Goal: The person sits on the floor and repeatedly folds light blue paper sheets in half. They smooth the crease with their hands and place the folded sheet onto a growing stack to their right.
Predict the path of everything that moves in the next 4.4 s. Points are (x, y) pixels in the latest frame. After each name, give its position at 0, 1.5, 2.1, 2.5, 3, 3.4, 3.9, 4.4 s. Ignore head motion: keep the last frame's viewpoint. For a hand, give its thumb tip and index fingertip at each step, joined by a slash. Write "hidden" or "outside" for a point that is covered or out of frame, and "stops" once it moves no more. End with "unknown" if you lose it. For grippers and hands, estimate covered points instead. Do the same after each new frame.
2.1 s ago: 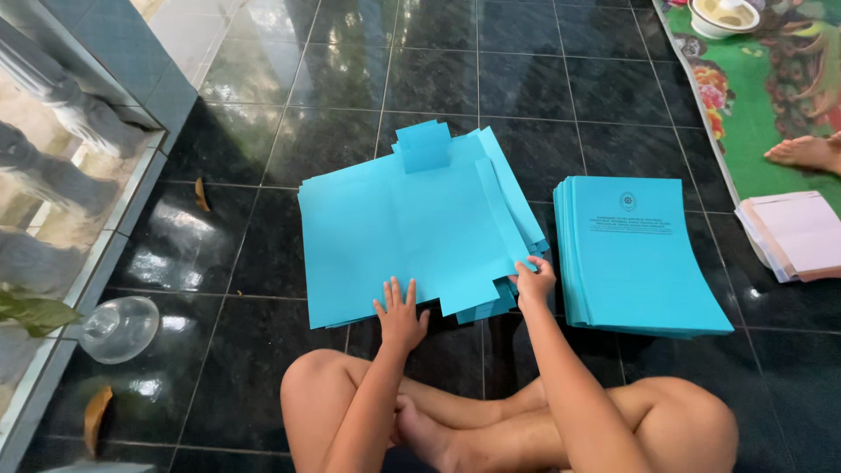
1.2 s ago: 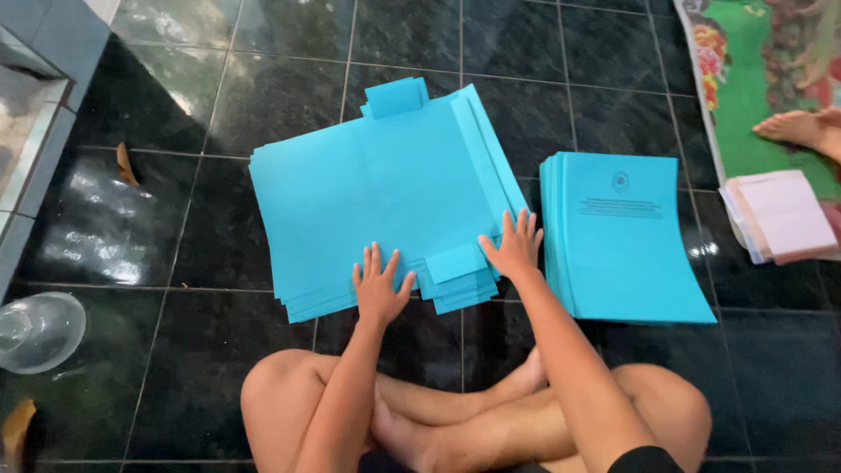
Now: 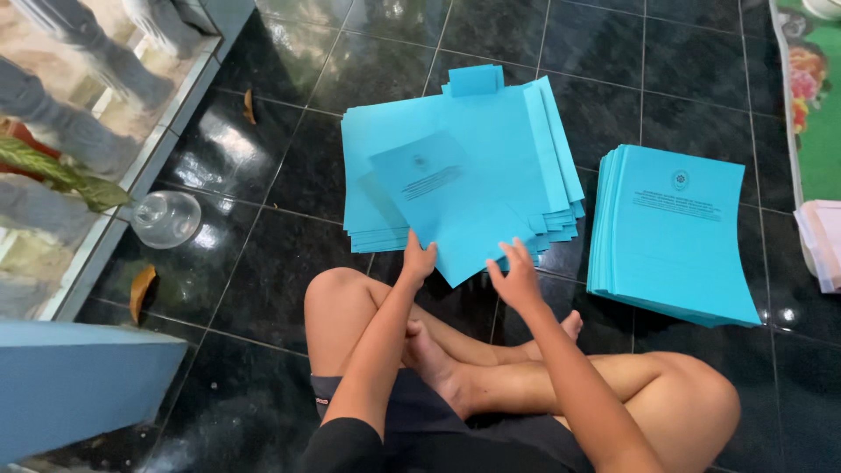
light blue paper folder: (443, 205) (452, 200) (458, 207) (462, 213) (451, 211) (464, 215) (466, 217) (460, 220)
left hand: (434, 236)/(412, 220) (375, 214)/(401, 208) (455, 234)/(450, 206) (484, 254)/(471, 226) (480, 183)/(467, 162) (476, 236)/(463, 207) (473, 302)/(480, 273) (473, 305)/(480, 278)
right hand: (487, 263)/(499, 246) (476, 268)/(469, 247) (447, 284)/(455, 261) (447, 305)/(457, 278) (439, 303)/(454, 270) (445, 302)/(457, 274) (494, 286)/(508, 255) (483, 299)/(492, 292)

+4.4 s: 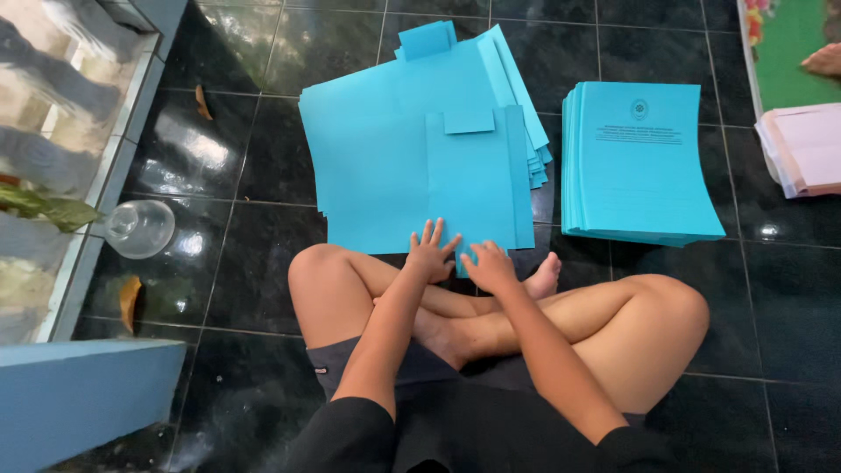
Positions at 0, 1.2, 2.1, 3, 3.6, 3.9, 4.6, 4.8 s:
light blue paper folder: (428, 183) (388, 175) (383, 176) (378, 165) stops
left hand: (455, 263)/(458, 237) (453, 258)/(459, 232) (466, 242)/(468, 218) (479, 191)/(464, 167) (475, 193)/(463, 165) (481, 195)/(469, 167) (476, 237)/(468, 205) (481, 259)/(474, 230)
right hand: (462, 255)/(471, 247) (455, 254)/(476, 243) (460, 201)/(477, 183) (472, 146)/(483, 134) (467, 141)/(483, 121) (471, 144)/(481, 123) (469, 206)/(476, 185) (460, 225)/(468, 198)

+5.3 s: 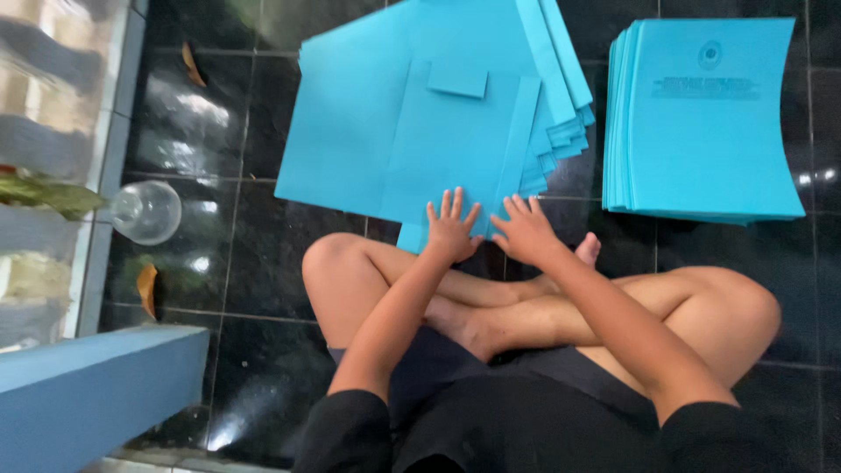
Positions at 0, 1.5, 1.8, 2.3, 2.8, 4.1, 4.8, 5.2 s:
light blue paper folder: (397, 141) outside outside outside (379, 40) outside outside outside
left hand: (483, 239)/(477, 206) (461, 113)/(451, 97) (470, 91)/(454, 64) (466, 96)/(448, 71) (465, 183)/(449, 143) (474, 179)/(457, 140) (459, 148)/(446, 119) (475, 170)/(474, 146)
right hand: (493, 238)/(492, 217) (458, 99)/(465, 69) (470, 102)/(498, 66) (466, 101)/(495, 64) (474, 138)/(499, 107) (490, 142)/(514, 116) (477, 117)/(489, 98) (505, 158)/(512, 134)

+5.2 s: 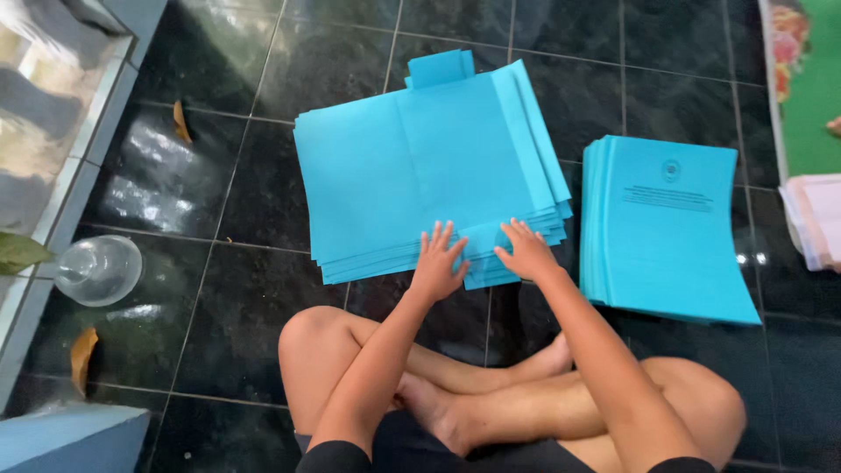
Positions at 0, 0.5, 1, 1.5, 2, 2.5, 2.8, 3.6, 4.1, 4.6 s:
light blue paper folder: (414, 171) (400, 115) stops
light blue paper folder: (673, 226) (666, 226) (569, 236) (466, 237) (470, 235) (474, 235) (465, 223) (423, 208) stops
left hand: (467, 263)/(468, 239) (491, 306)/(496, 292) (473, 275)/(467, 275) (443, 277)/(413, 254) (475, 329)/(441, 260) (478, 330)/(446, 258) (462, 301)/(451, 260) (406, 269)/(452, 290) (436, 284)/(425, 254) (432, 285)/(427, 256)
right hand: (494, 250)/(501, 227) (578, 280)/(624, 262) (522, 293)/(518, 283) (516, 289)/(540, 266) (510, 294)/(530, 271) (556, 257)/(530, 253) (491, 288)/(481, 269) (475, 306)/(474, 276) (460, 289)/(456, 268) (419, 273)/(418, 238)

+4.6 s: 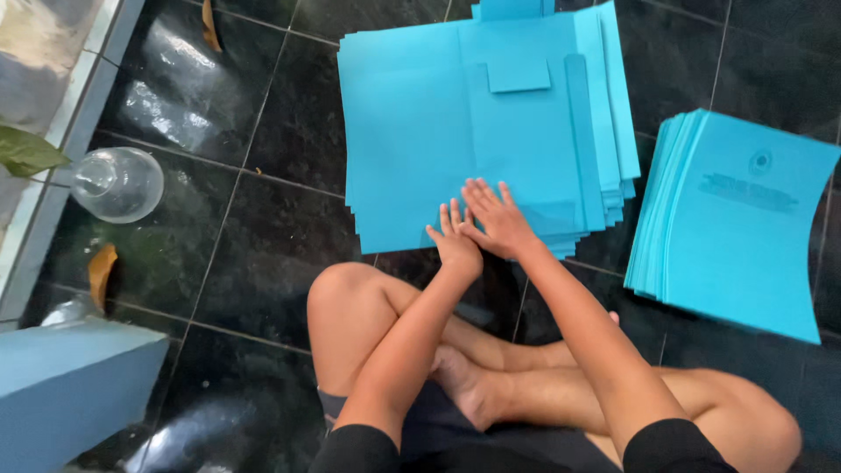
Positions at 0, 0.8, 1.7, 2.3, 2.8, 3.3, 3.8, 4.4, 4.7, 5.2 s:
light blue paper folder: (470, 151) (471, 153) (475, 159) (474, 166) (454, 166) (457, 169) (456, 157) (455, 162) (448, 170) (455, 194)
left hand: (468, 243)/(467, 211) (496, 265)/(468, 217) (536, 284)/(527, 233) (518, 281)/(511, 236) (487, 264)/(474, 243) (529, 249)/(541, 219) (586, 183)/(578, 149) (580, 151)/(583, 118) (503, 210)/(505, 176) (474, 255)/(472, 231)
right hand: (459, 228)/(462, 191) (447, 141)/(458, 102) (529, 242)/(554, 214) (544, 240)/(555, 212) (543, 244)/(563, 220) (550, 239)/(554, 233) (528, 242)/(566, 212) (529, 236)/(568, 208) (522, 246)/(563, 215) (540, 244)/(560, 237)

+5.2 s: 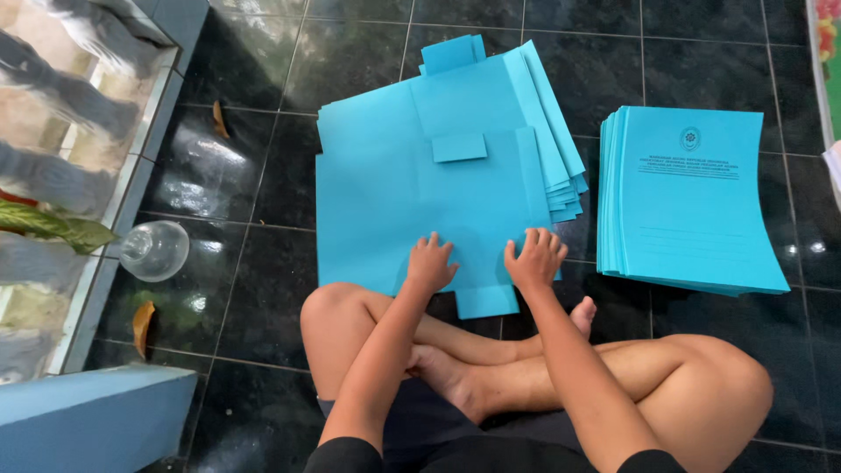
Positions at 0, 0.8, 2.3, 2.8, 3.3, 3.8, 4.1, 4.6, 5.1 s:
light blue paper folder: (428, 215) (421, 216) (426, 223) (429, 217) (424, 157) (419, 132) (428, 136) (428, 155) (428, 155)
light blue paper folder: (692, 197) (692, 197) (692, 197) (692, 197) (692, 197) (692, 197) (692, 197) (694, 193) (598, 202)
left hand: (457, 267)/(451, 246) (453, 246)/(444, 209) (456, 257)/(451, 232) (489, 299)/(474, 250) (479, 243)/(465, 207) (476, 223)/(462, 194) (480, 228)/(472, 206) (491, 260)/(491, 251) (484, 246)/(487, 243)
right hand: (511, 246)/(527, 236) (461, 176)/(475, 163) (497, 260)/(524, 230) (483, 272)/(501, 237) (472, 226)/(482, 193) (464, 196)/(479, 164) (478, 215)/(476, 198) (598, 252)/(655, 226) (544, 257)/(551, 243)

